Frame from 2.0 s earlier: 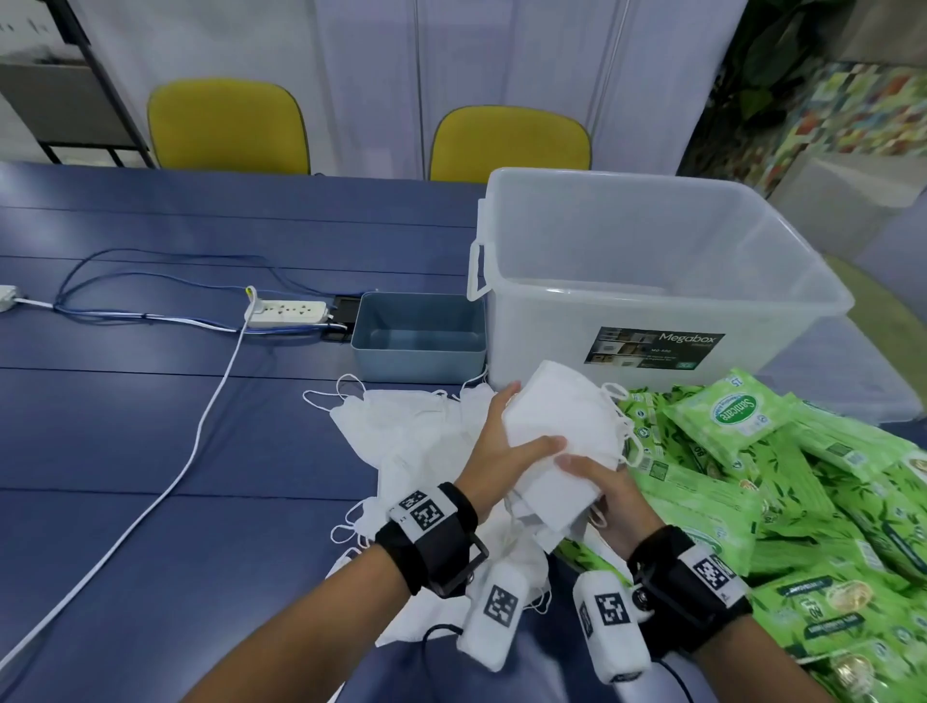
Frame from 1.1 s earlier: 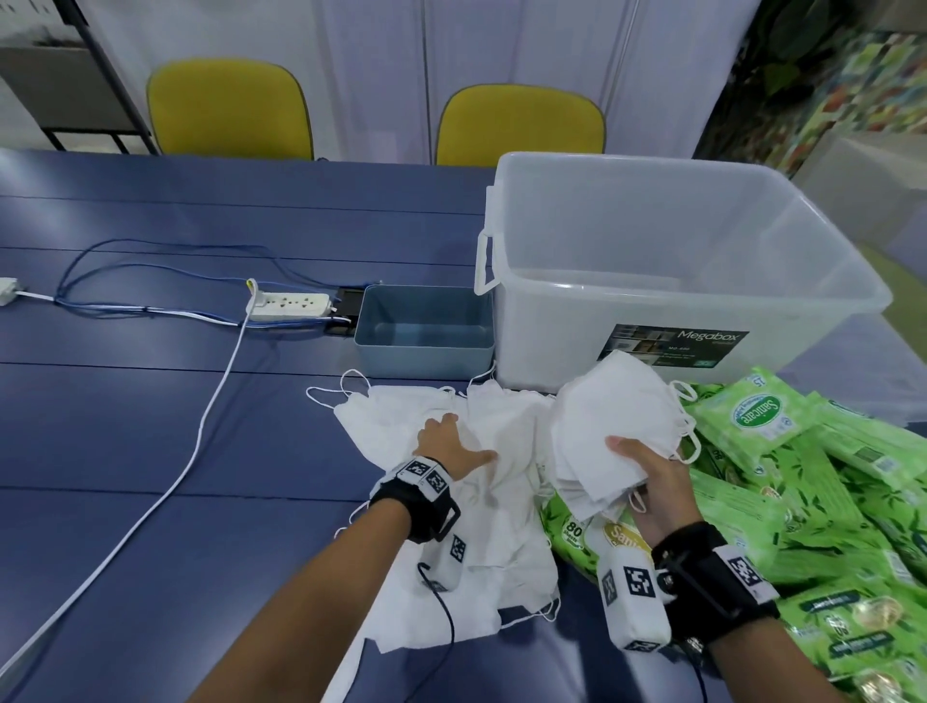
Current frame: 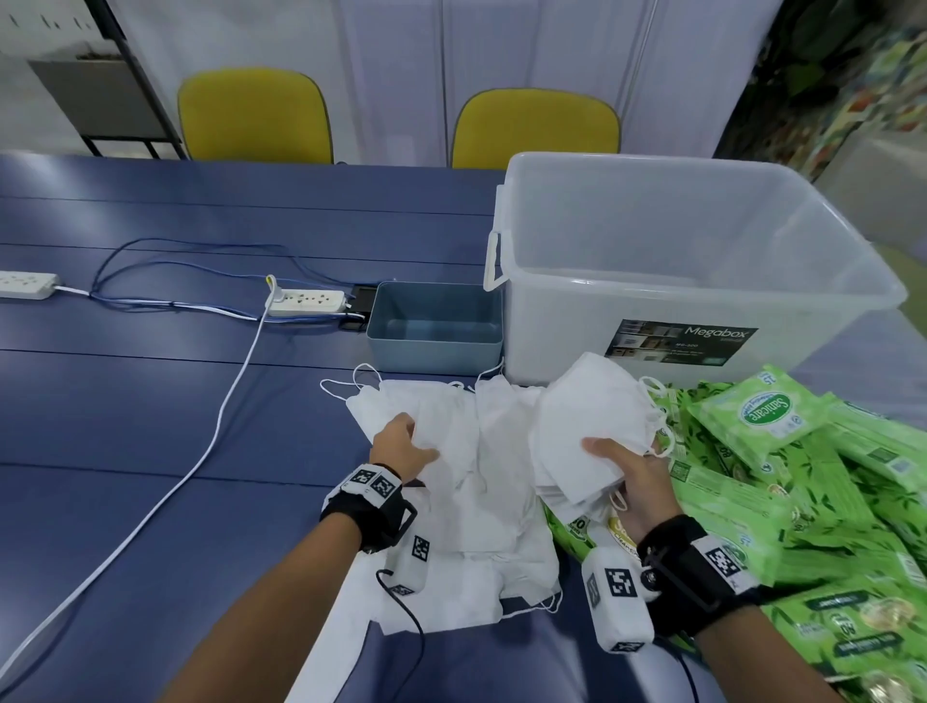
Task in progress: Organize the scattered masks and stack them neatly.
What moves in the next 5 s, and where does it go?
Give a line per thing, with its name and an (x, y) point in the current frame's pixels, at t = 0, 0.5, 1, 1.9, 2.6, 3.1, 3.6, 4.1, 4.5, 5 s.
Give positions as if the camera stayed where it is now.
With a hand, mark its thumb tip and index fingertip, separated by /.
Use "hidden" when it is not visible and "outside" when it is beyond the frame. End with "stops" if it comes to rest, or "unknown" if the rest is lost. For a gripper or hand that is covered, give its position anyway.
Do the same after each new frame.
stack of white masks: (591, 432) (578, 437) (599, 426) (615, 432) (587, 457) (589, 436) (568, 433) (546, 425) (556, 434) (628, 418)
white folded mask: (432, 420) (481, 349) (512, 408) (516, 411) (539, 436) (470, 385) (548, 411) hidden hidden hidden
left hand: (436, 449)/(415, 438) (452, 376)/(451, 361) (464, 404)/(489, 408) (492, 393)/(502, 346) (513, 421)/(520, 369) (453, 340)/(452, 315) (515, 385)/(497, 367) (528, 408)/(527, 416) (539, 415)/(517, 400) (493, 433)/(472, 425)
right hand: (582, 444)/(594, 422) (567, 452)/(582, 419) (578, 444)/(581, 421) (586, 443)/(592, 405) (563, 459)/(556, 445) (608, 433)/(597, 428) (585, 423)/(583, 425) (568, 422)/(564, 397) (584, 422)/(555, 404) (637, 410)/(630, 401)

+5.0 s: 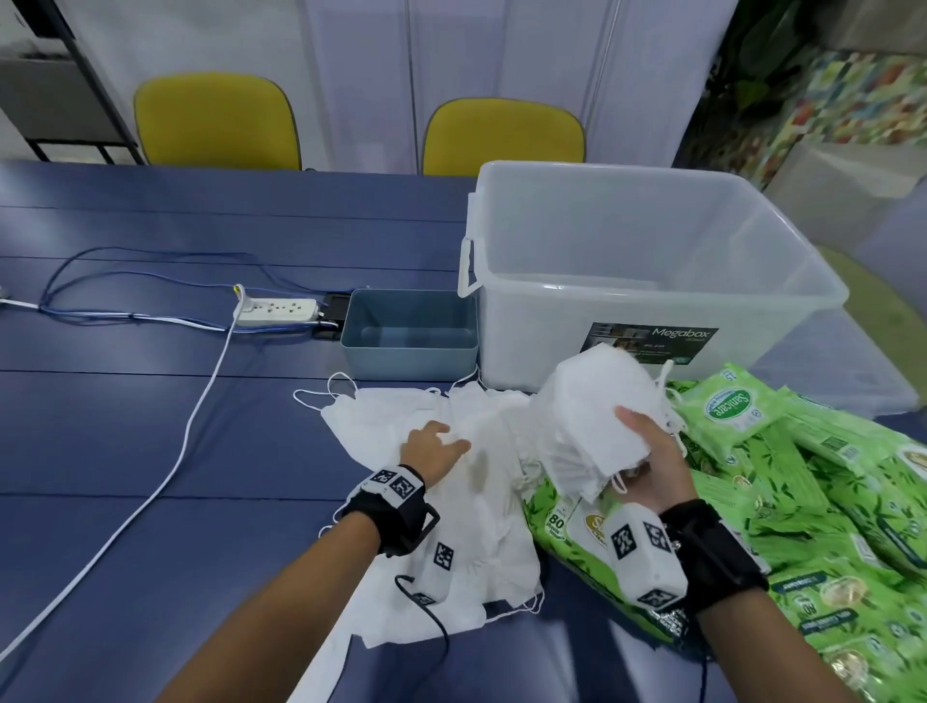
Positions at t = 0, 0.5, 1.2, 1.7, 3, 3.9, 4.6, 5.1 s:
stack of white masks: (601, 417) (606, 405) (611, 414) (600, 408) (592, 419) (571, 417) (567, 429) (537, 439)
white face mask: hidden (476, 437) (389, 405) (381, 423) hidden hidden hidden hidden
white folded mask: hidden hidden (500, 411) (506, 411) (478, 380) (440, 375) (577, 395) (537, 413)
long narrow white mask: hidden hidden hidden hidden hidden (461, 396) (457, 359) (457, 359)
left hand: (471, 437)/(450, 430) (523, 465)/(450, 429) (385, 457)/(348, 432) (485, 464)/(506, 461) (445, 413)/(446, 361) (454, 380)/(455, 360) (569, 426)/(556, 397) (522, 398)/(492, 358)
right hand: (610, 410)/(602, 402) (617, 398)/(615, 396) (625, 407)/(621, 403) (610, 400)/(596, 390) (601, 409)/(589, 400) (576, 410)/(569, 393) (557, 418)/(551, 417) (545, 432)/(554, 395)

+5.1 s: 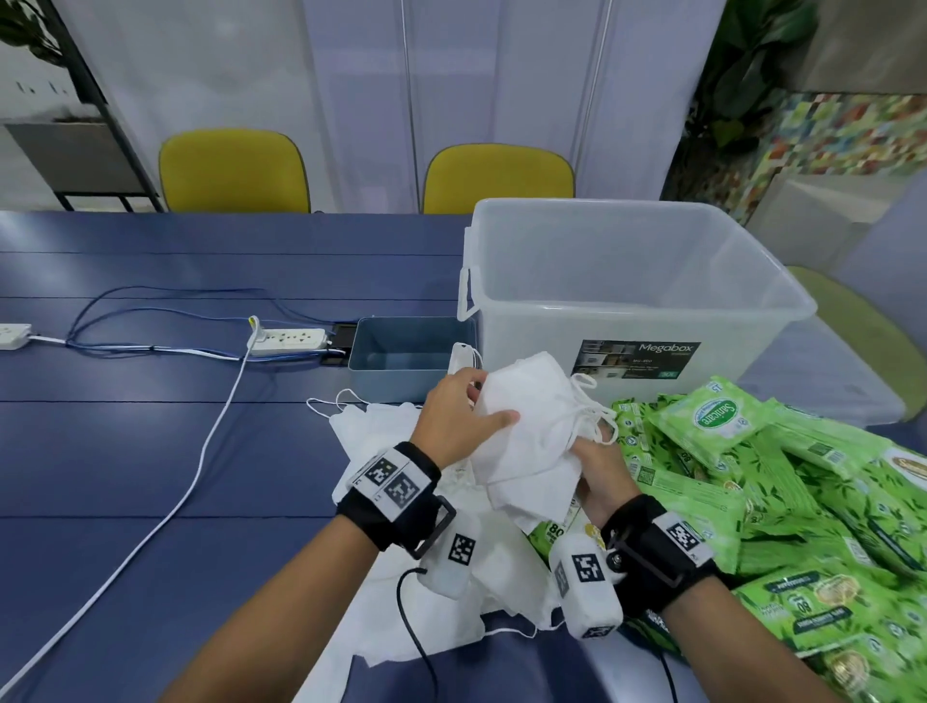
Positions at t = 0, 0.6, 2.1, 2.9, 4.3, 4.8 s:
stack of white masks: (533, 446) (520, 414) (459, 461) (464, 463) (472, 457) (469, 447)
left hand: (517, 407)/(489, 372) (495, 404)/(475, 403) (456, 517)/(431, 406) (462, 525)/(426, 419) (462, 519)/(438, 422) (461, 504)/(430, 404)
right hand: (540, 439)/(548, 405) (527, 423)/(546, 396) (483, 509)/(476, 402) (479, 508)/(487, 414) (484, 501)/(495, 411) (478, 490)/(489, 403)

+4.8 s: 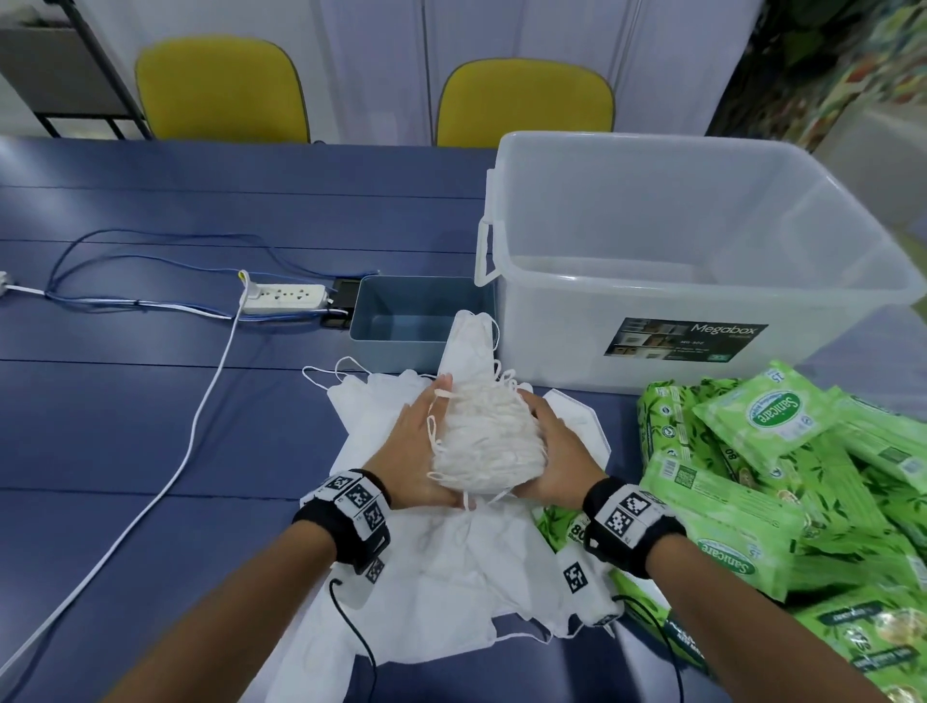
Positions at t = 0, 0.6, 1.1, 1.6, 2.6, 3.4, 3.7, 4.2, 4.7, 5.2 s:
stack of white masks: (485, 438) (483, 443) (485, 446) (480, 453) (483, 421) (470, 443) (464, 446) (468, 425) (479, 426) (478, 440)
left hand: (474, 503)/(441, 384) (472, 514)/(437, 398) (483, 516)/(459, 392) (482, 514)/(458, 407) (407, 421)/(442, 432) (459, 447)/(461, 432) (449, 460)/(456, 443) (447, 421)/(450, 428) (465, 464)/(444, 406) (481, 483)/(477, 436)
right hand: (494, 488)/(510, 390) (500, 501)/(520, 384) (493, 501)/(511, 387) (488, 520)/(521, 391) (491, 474)/(514, 375) (489, 428)/(511, 352) (498, 440)/(498, 371) (527, 371)/(507, 365) (492, 447)/(537, 360) (470, 429)/(543, 317)

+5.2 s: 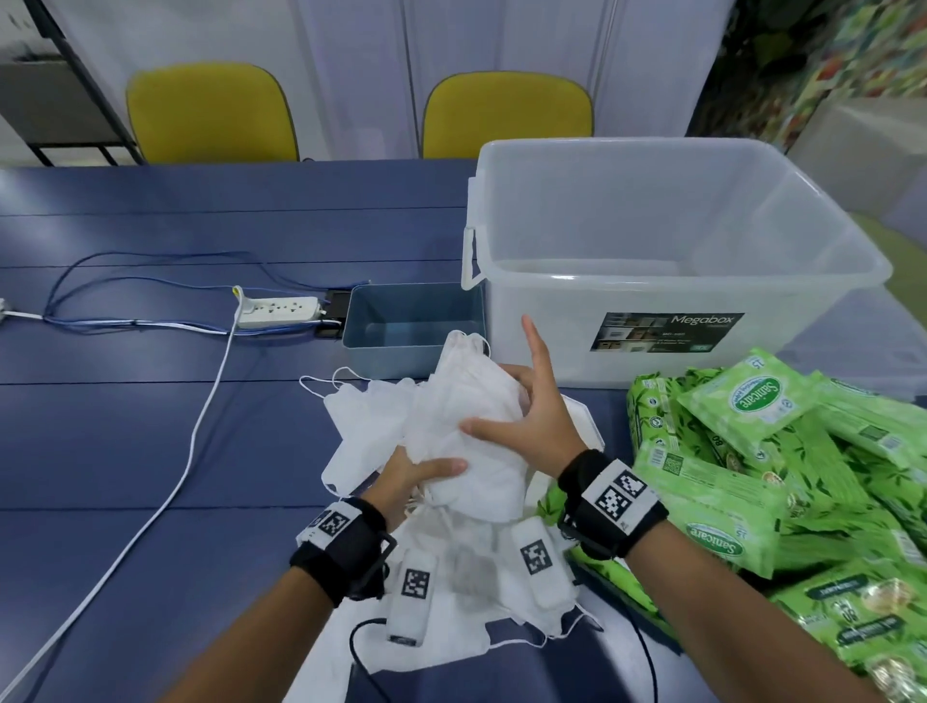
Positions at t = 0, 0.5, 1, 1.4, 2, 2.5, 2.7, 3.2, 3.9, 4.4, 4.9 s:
stack of white masks: (468, 435) (456, 436) (443, 425) (449, 425) (469, 445) (474, 440) (473, 444) (464, 442) (460, 417) (452, 427) (437, 430)
white folded mask: (584, 423) (584, 423) (584, 423) (584, 423) (584, 423) (584, 423) (584, 423) (584, 423) (584, 423) (584, 423) (553, 420)
left hand: (472, 477)/(468, 433) (462, 477)/(468, 440) (443, 473)/(441, 476) (439, 454)/(374, 370) (469, 503)/(437, 392) (479, 496)/(446, 392) (479, 492)/(442, 393) (459, 487)/(442, 415) (452, 421)/(384, 355) (443, 433)/(442, 424) (422, 436)/(418, 429)
right hand: (458, 423)/(525, 314) (446, 445)/(498, 336) (440, 472)/(505, 348) (480, 467)/(485, 359) (476, 495)/(493, 375) (465, 488)/(501, 380) (476, 493)/(490, 397) (472, 484)/(475, 412) (462, 438)/(476, 396) (453, 431)/(460, 427) (566, 433)/(585, 410)

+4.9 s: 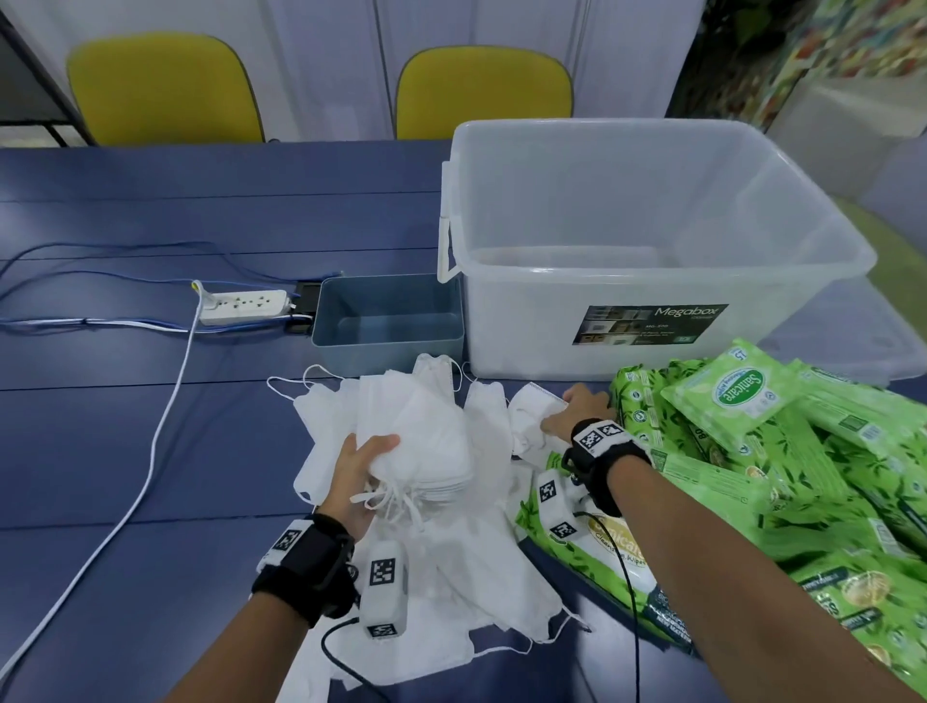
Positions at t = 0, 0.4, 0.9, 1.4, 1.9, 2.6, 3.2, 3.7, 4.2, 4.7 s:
stack of white masks: (414, 432) (423, 433) (436, 427) (436, 446) (451, 449) (447, 443) (447, 470) (461, 433) (441, 429) (444, 469)
white folded mask: (535, 417) (528, 405) (525, 375) (461, 437) (452, 443) hidden hidden hidden hidden hidden
left hand: (398, 441)/(395, 431) (402, 437)/(393, 423) (409, 435)/(387, 410) (415, 437)/(401, 409) (414, 435)/(432, 445) (463, 492)/(399, 396) (461, 529)/(406, 418) (457, 515)/(434, 458) (435, 488)/(399, 388) (467, 542)/(408, 421)
right hand: (548, 428)/(568, 404) (546, 404)/(557, 363) (581, 380)/(577, 388) (499, 412)/(502, 433) (475, 427)/(495, 408) (462, 478)/(485, 389) (446, 532)/(457, 433) (456, 482)/(472, 428) (481, 505)/(520, 378) (451, 534)/(470, 403)

